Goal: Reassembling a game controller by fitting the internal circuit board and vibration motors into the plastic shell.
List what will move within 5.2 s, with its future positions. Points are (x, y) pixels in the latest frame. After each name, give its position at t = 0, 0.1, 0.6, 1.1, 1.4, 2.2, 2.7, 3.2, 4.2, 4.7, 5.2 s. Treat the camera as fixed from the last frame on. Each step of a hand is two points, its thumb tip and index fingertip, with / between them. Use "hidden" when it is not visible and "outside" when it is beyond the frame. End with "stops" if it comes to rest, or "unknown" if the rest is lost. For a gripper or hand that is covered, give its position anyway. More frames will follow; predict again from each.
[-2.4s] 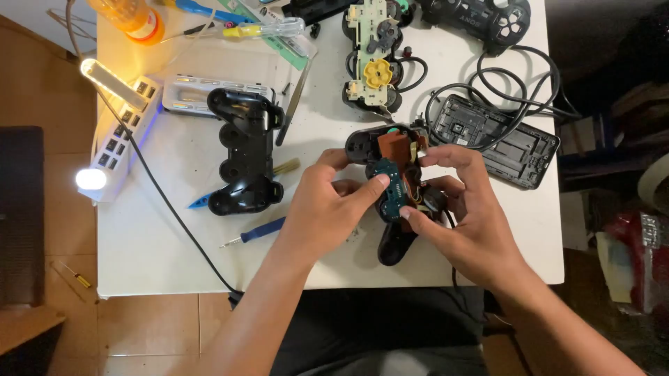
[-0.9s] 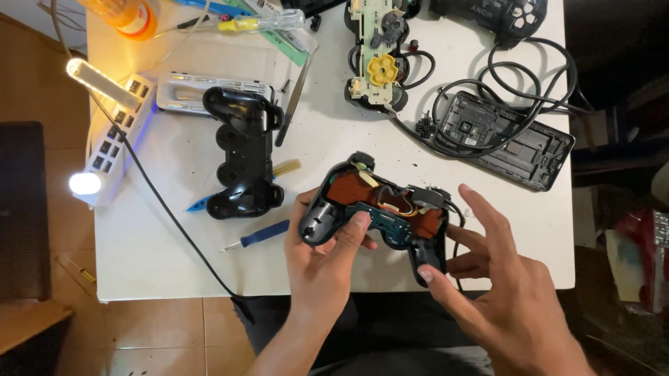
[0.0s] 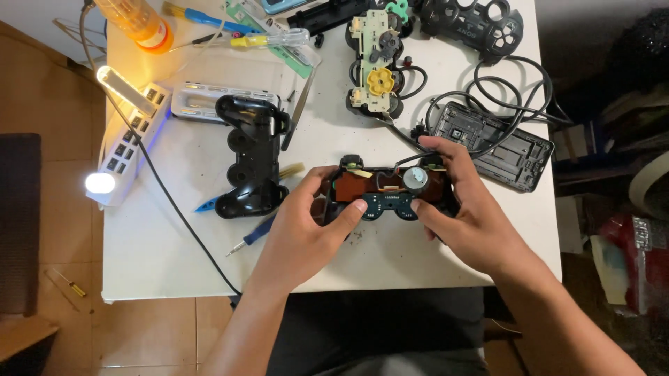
open black controller with circuit board and cable: (388, 195) (386, 193) (381, 202) (384, 210) (382, 213) (406, 259) (332, 144) (375, 167) (373, 180) (368, 169) (367, 166)
round vibration motor: (415, 179) (411, 177) (402, 186) (401, 199) (401, 201) (422, 245) (331, 113) (386, 142) (397, 157) (465, 158) (441, 176)
left hand: (361, 201)/(354, 178) (360, 198)/(353, 181) (358, 212)/(339, 166) (357, 217)/(335, 176) (357, 223)/(336, 187) (361, 262)/(362, 208) (297, 170)/(293, 132) (345, 180)/(350, 145) (349, 192)/(352, 158) (343, 184)/(343, 150) (342, 185)/(340, 149)
right hand: (417, 201)/(420, 143) (413, 199)/(416, 140) (409, 212)/(408, 158) (420, 234)/(417, 172) (421, 214)/(415, 169) (424, 166)/(413, 184) (433, 246)/(452, 212) (411, 184)/(414, 180) (404, 177)/(387, 145) (450, 167)/(466, 136) (431, 189)/(444, 162)

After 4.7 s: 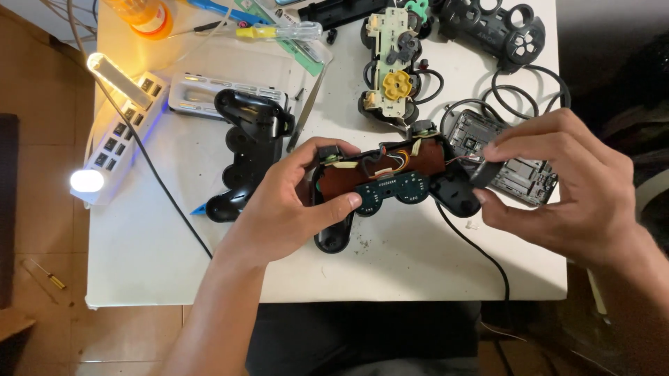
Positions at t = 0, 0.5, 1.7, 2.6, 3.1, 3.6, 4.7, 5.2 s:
open black controller with circuit board and cable: (386, 181) (385, 178) (379, 174) (378, 172) (377, 170) (377, 168) (375, 170) (383, 179)
round vibration motor: (485, 172) (461, 190) (446, 182) (441, 179) (437, 182) (445, 180) (441, 183) (448, 192)
left hand: (359, 197)/(359, 159) (358, 197)/(356, 158) (355, 193)/(352, 155) (355, 192)/(352, 154) (354, 190)/(351, 154) (352, 190)/(348, 149) (351, 188)/(348, 151) (356, 199)/(359, 156)
right hand: (472, 183)/(493, 152) (453, 206)/(469, 179) (439, 191)/(454, 164) (432, 193)/(438, 161) (438, 192)/(443, 176) (433, 196)/(448, 161) (464, 187)/(460, 144) (453, 187)/(457, 178)

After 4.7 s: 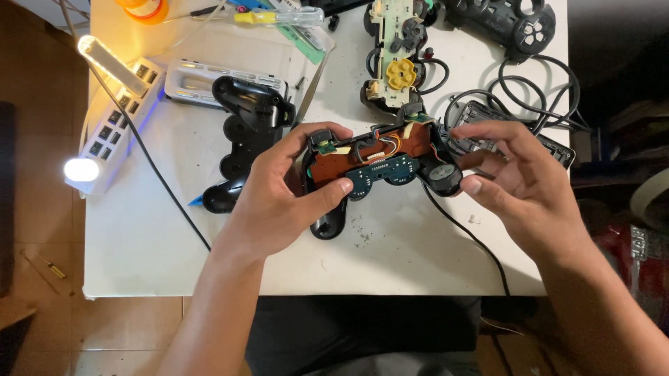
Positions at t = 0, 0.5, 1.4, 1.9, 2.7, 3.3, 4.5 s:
open black controller with circuit board and cable: (376, 163) (384, 172) (384, 169) (383, 169) (385, 169) (388, 150) (387, 150)
round vibration motor: (444, 176) (451, 186) (503, 133) (456, 173) (447, 179) (432, 174) (439, 172)
left hand: (351, 181)/(349, 143) (357, 193)/(361, 148) (354, 188)/(354, 143) (354, 190)/(356, 147) (357, 190)/(358, 147) (356, 159)/(351, 101) (426, 180)/(461, 146)
right hand: (468, 181)/(466, 136) (457, 181)/(461, 172) (532, 124)/(493, 124) (465, 182)/(467, 162) (443, 216)/(452, 168) (425, 201)/(436, 163) (432, 191)/(452, 174)

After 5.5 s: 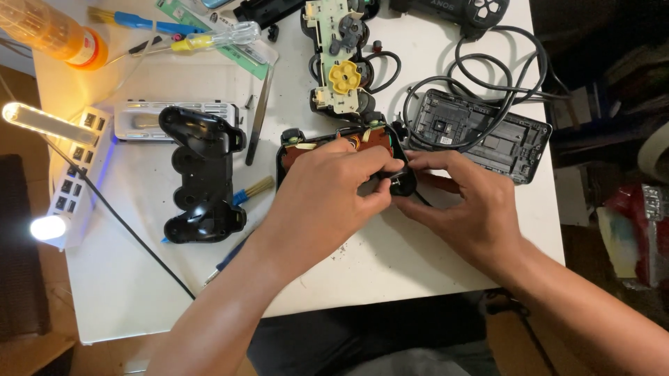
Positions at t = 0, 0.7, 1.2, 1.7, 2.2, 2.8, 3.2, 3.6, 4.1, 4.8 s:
round vibration motor: (395, 175) (399, 178) (392, 178) (394, 179) (417, 173) (386, 191) stops
left hand: (383, 184)/(394, 168) (402, 185)/(403, 175) (384, 178)/(392, 152) (378, 168)/(373, 174) (370, 183)/(378, 162) (356, 186)/(368, 182) (355, 188)/(361, 180) (348, 188)/(352, 187) (342, 176)/(361, 189) (379, 217)/(381, 171)
right hand: (397, 196)/(412, 164) (401, 196)/(412, 159) (391, 208)/(411, 163) (386, 193)/(407, 173) (422, 184)/(414, 158) (390, 209)/(380, 179) (389, 205)/(388, 176) (390, 202)/(387, 191) (394, 230)/(380, 179) (392, 200)/(388, 186)

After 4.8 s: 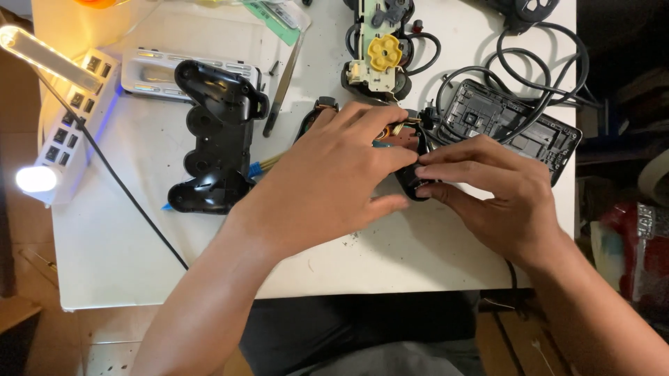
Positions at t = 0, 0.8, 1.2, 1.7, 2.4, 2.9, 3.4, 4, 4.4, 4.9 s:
open black controller with circuit board and cable: (368, 144) (367, 143) (369, 143) (376, 133) (373, 142) (374, 141) (366, 166) (365, 168) stops
round vibration motor: (415, 179) (413, 181) (417, 180) (432, 154) (429, 159) (437, 158) (423, 195) (427, 190) (420, 201) (425, 198)
left hand: (403, 207)/(410, 159) (366, 159)/(376, 163) (363, 180)/(368, 170) (369, 137)/(376, 151) (370, 175)/(371, 156) (333, 162)/(338, 164) (322, 175)/(329, 184) (315, 176)/(331, 182) (315, 187)/(332, 185) (320, 191)/(329, 192)
right hand: (419, 190)/(419, 174) (409, 218)/(425, 165) (412, 199)/(414, 186) (426, 172)/(438, 174) (425, 180)/(438, 176) (433, 182)/(448, 177) (416, 221)/(433, 217) (419, 218)/(450, 201) (412, 225)/(439, 186) (411, 222)/(442, 174)

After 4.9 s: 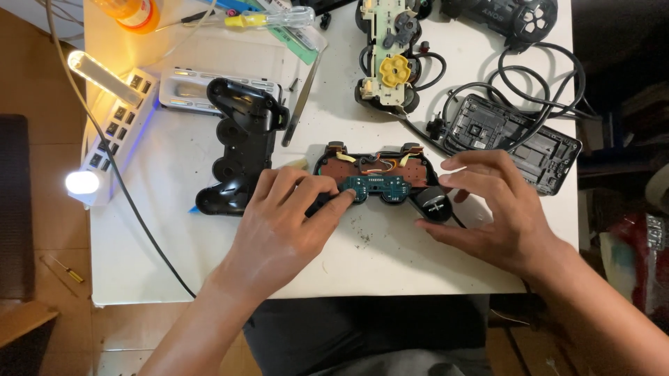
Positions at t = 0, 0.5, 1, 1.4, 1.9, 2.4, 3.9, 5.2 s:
black controller back shell: (245, 147) (245, 147) (248, 147) (250, 140) (255, 144) (320, 132) (378, 122) (388, 170)
left hand: (336, 194)/(345, 194) (336, 196)/(346, 193) (236, 151)/(219, 131) (246, 140)/(248, 146) (247, 141)/(252, 142) (304, 136)/(313, 131) (315, 137)/(305, 111) (329, 215)/(325, 174)
right hand: (420, 225)/(449, 179) (418, 219)/(402, 193) (421, 218)/(403, 195) (426, 218)/(407, 185) (437, 220)/(444, 172) (427, 231)/(444, 163) (448, 110)/(438, 125) (459, 209)/(445, 175)

